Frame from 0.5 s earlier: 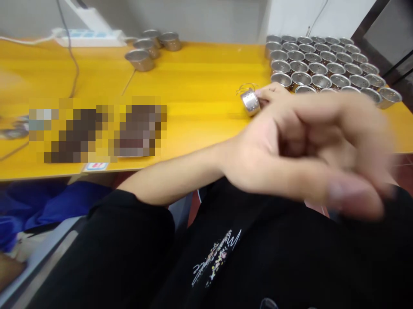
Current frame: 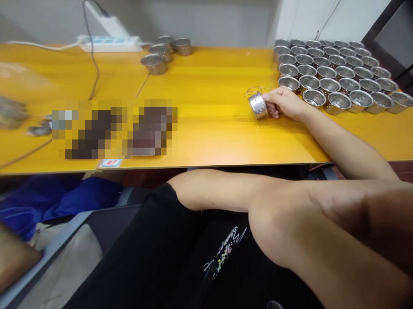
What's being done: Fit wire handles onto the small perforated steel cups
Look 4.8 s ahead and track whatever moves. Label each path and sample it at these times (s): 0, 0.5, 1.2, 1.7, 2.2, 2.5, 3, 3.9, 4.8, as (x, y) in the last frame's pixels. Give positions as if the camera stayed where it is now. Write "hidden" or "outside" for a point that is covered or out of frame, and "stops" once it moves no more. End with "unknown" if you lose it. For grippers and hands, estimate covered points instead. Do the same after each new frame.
small perforated steel cup with wire handle: (257, 106) (259, 103) (260, 99) (259, 102) (284, 105) (286, 103) (288, 103) (293, 100) (292, 100)

